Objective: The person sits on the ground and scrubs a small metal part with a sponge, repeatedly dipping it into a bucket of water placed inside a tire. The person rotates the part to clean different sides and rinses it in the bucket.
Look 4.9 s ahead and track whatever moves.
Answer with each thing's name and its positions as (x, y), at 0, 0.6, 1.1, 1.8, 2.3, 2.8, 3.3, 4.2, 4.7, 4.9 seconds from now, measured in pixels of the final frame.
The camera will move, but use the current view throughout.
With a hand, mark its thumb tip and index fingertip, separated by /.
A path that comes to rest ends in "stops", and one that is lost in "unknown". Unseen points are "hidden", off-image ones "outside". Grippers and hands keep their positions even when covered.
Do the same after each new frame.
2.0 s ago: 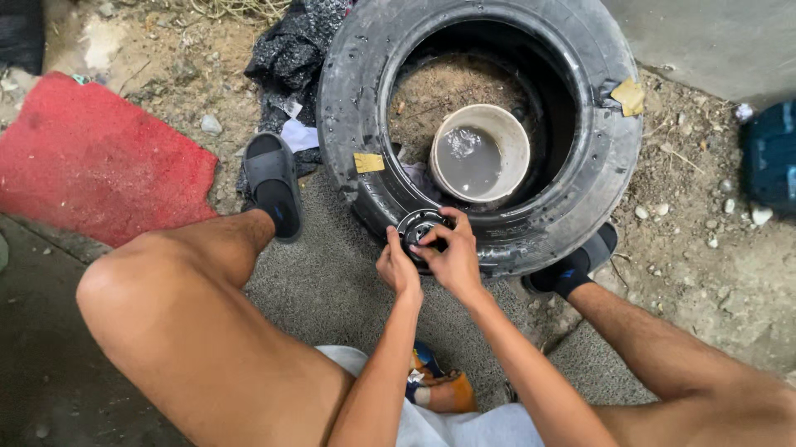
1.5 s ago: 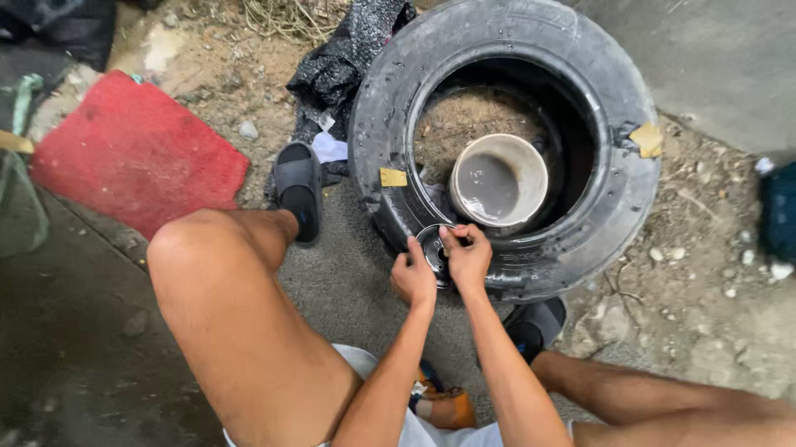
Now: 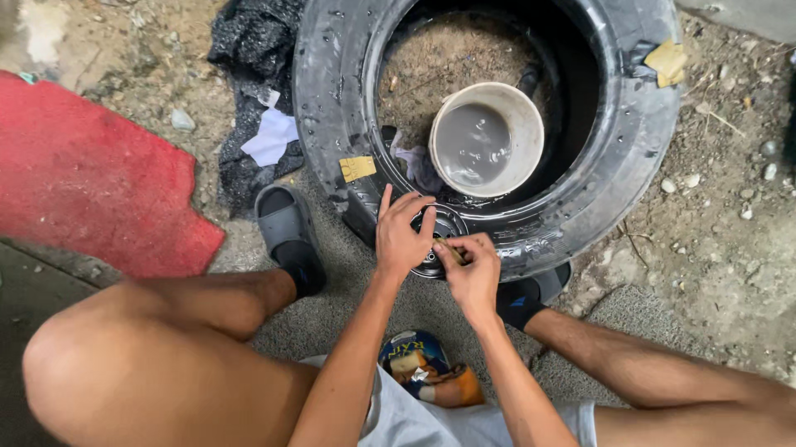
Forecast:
round black metal part: (434, 240) (443, 240) (441, 239) (443, 237) (442, 235) (441, 228) (441, 232) (446, 229) (449, 239) (441, 260)
yellow and black sandpaper piece: (453, 252) (451, 245) (455, 230) (444, 267) (443, 237) hidden hidden hidden (459, 222) (476, 208)
left hand: (432, 208)/(432, 198) (435, 207)/(434, 199) (433, 206)/(433, 198) (427, 200)/(433, 196) (418, 196)/(433, 194) (423, 197)/(435, 192) (424, 197)/(434, 192) (425, 192)/(438, 190) (437, 197)/(435, 200) (442, 225)/(430, 226)
right hand: (439, 247)/(448, 244) (453, 246)/(462, 247) (456, 237)/(466, 241) (438, 252)/(448, 255) (443, 244)/(454, 248) (433, 231)/(441, 230) (445, 204)/(453, 207) (454, 244)/(465, 247) (462, 221)/(469, 213) (479, 206)/(478, 204)

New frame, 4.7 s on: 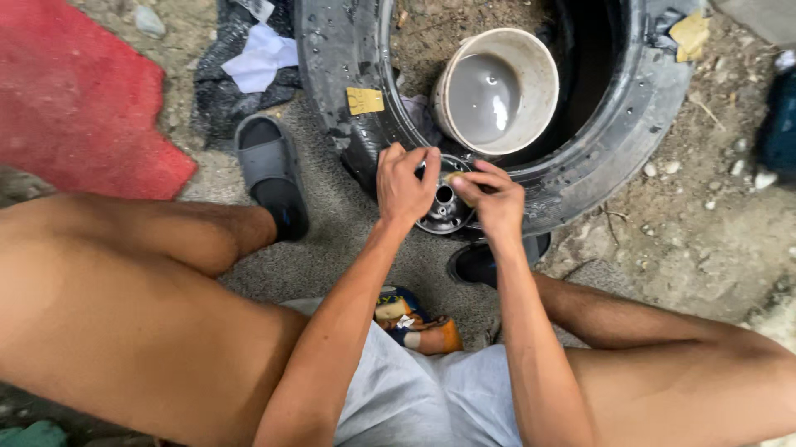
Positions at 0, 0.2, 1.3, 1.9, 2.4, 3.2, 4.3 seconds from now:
round black metal part: (443, 195) (435, 218) (427, 227) (425, 227) (426, 226) (427, 227) (434, 207)
yellow and black sandpaper piece: (453, 180) (472, 167) (446, 193) (440, 186) (446, 188) (436, 188) (481, 189)
left hand: (438, 149)/(433, 153) (438, 179)/(425, 180) (433, 194)/(418, 200) (432, 196)/(417, 202) (431, 196)/(421, 200) (432, 191)/(419, 198) (437, 141)/(418, 155)
right hand: (457, 179)/(464, 172) (476, 166)/(474, 164) (436, 185)/(440, 190) (432, 185)/(438, 190) (433, 183)/(437, 188) (433, 185)/(439, 187) (487, 168)/(482, 168)

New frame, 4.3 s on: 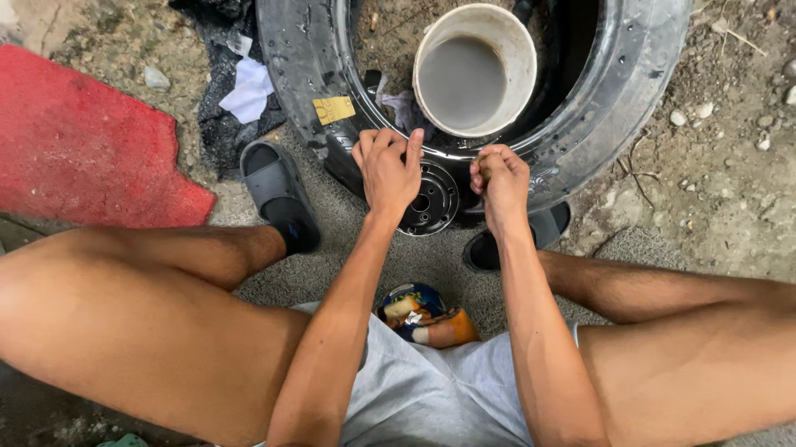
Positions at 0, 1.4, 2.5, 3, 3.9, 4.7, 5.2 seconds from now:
yellow and black sandpaper piece: (481, 174) hidden (434, 116) (440, 142) (446, 133) (452, 154) (460, 148)
left hand: (424, 134)/(411, 152) (451, 107)/(453, 113) (421, 89)/(408, 100) (423, 97)/(410, 114) (433, 115)/(423, 117) (411, 137)/(413, 106) (425, 147)/(428, 117)
right hand: (484, 152)/(479, 153) (468, 102)/(465, 108) (430, 94)/(431, 85) (429, 113)/(435, 111) (424, 123)/(428, 118) (453, 127)/(446, 129) (439, 137)/(451, 143)

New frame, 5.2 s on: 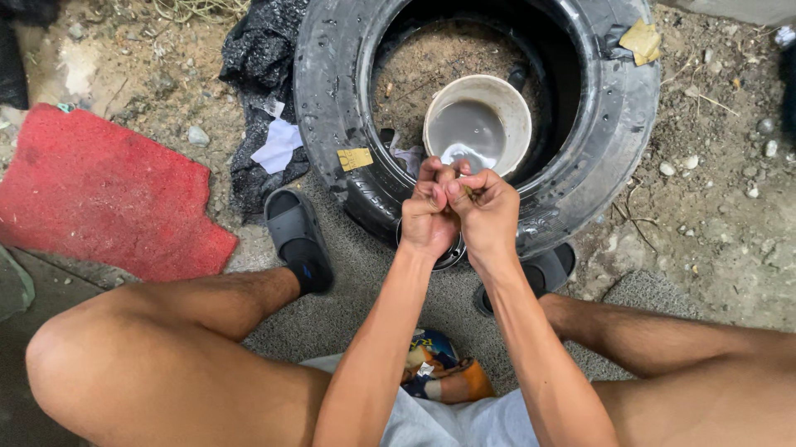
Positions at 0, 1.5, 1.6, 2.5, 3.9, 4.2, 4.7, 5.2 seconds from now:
yellow and black sandpaper piece: (468, 192) (487, 182) (484, 183) (466, 184) (488, 172) (469, 183) (458, 179) (461, 182)
left hand: (436, 190)/(438, 165) (462, 171)/(462, 151) (461, 170)/(460, 149) (436, 175)/(429, 161) (457, 167)/(465, 157) (462, 175)/(462, 162) (451, 173)/(459, 171) (460, 193)/(455, 187)
right hand: (448, 183)/(459, 188) (467, 169)/(472, 173) (465, 170)/(470, 173) (451, 177)/(448, 178) (476, 166)/(479, 165) (477, 167)/(472, 162) (464, 177)/(474, 163) (468, 188)/(475, 172)

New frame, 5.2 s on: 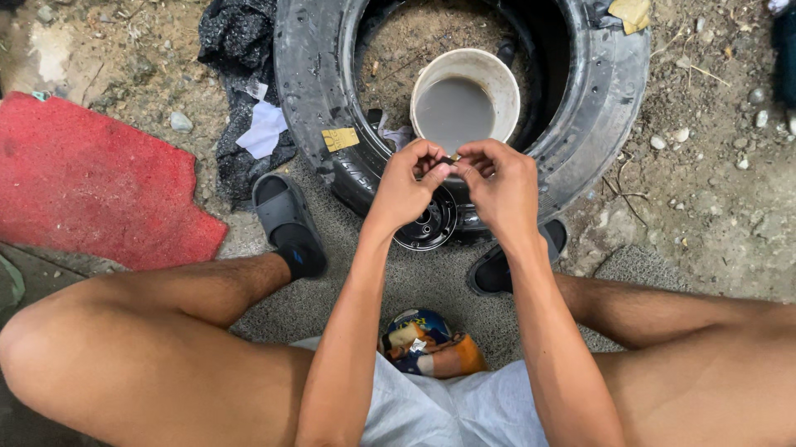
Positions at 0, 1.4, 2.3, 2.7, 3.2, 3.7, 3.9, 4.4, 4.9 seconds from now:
yellow and black sandpaper piece: (449, 160) (416, 149) (438, 157) (431, 151) (432, 151) (428, 152) (444, 158) (452, 175) (437, 153)
left hand: (449, 171)/(444, 166) (429, 147)/(428, 146) (449, 154)/(448, 138) (442, 144)/(445, 146) (442, 144)/(443, 149) (433, 149)/(442, 137) (453, 159)/(458, 137) (455, 166)/(457, 156) (440, 151)/(439, 155)
right hand: (456, 166)/(463, 149) (453, 152)/(463, 147) (455, 158)/(463, 150) (448, 162)/(456, 154) (447, 161)/(456, 158) (453, 151)/(462, 151) (450, 158)/(456, 153) (456, 181)/(467, 151) (439, 168)/(453, 154)

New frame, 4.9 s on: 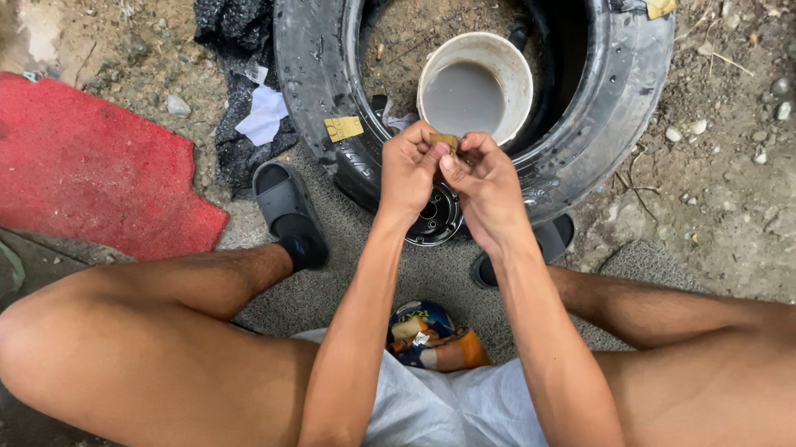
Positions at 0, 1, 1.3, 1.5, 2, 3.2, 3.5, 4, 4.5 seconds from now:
round black metal part: (433, 214) (433, 214) (433, 214) (433, 214) (433, 214) (401, 276) (396, 286) (388, 277) (395, 212)
yellow and black sandpaper piece: (444, 144) (397, 125) (417, 105) hidden hidden hidden hidden (442, 99) (429, 102)
left hand: (447, 141)/(446, 146) (390, 107)/(397, 131) (442, 93)/(433, 114) (466, 99)/(459, 107) (466, 68)/(461, 86) (427, 284)/(434, 274) (377, 313)/(413, 288) (380, 311)/(411, 273) (395, 264)/(404, 189)
right hand: (447, 160)/(461, 146) (471, 129)/(485, 152) (455, 124)/(459, 119) (462, 104)/(463, 111) (439, 91)/(458, 98) (450, 113)/(458, 101) (429, 131)/(430, 108) (448, 121)/(441, 114) (430, 117)/(432, 116)

